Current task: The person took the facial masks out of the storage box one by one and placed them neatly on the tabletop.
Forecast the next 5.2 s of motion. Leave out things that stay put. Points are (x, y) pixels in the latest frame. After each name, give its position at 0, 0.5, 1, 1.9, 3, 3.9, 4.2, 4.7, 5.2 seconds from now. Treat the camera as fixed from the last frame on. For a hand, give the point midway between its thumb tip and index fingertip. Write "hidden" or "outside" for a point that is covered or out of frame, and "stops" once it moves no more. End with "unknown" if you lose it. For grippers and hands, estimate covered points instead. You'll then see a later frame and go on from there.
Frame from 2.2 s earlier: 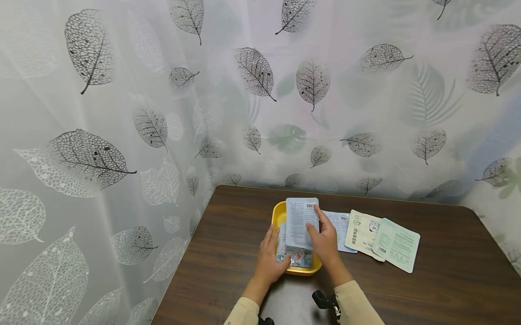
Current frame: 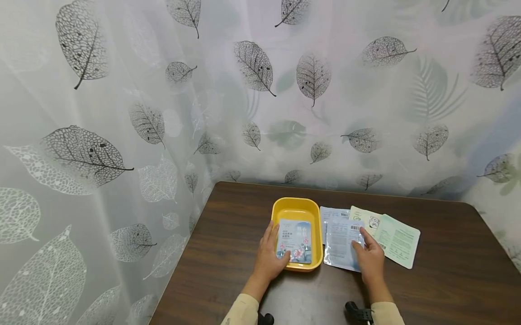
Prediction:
pale blue mask packet with printed text and barcode: (344, 244) (337, 254) stops
right hand: (360, 235) (351, 245) (350, 247) (350, 247) (359, 222) (313, 210) (307, 214) (304, 219) (301, 221)

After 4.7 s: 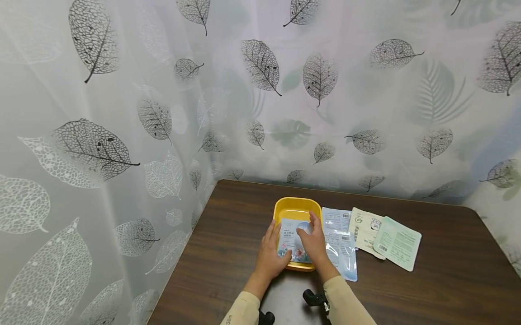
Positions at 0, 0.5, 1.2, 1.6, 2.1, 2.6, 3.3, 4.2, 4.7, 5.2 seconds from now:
blue mask packet with pink flowers: (295, 241) (294, 241) (291, 237) (290, 236) (293, 231) (298, 222) (307, 214) (339, 214) (362, 225) (374, 243)
right hand: (307, 220) (304, 222) (297, 224) (295, 227) (298, 223) (304, 215) (316, 208) (354, 208) (380, 219) (390, 236)

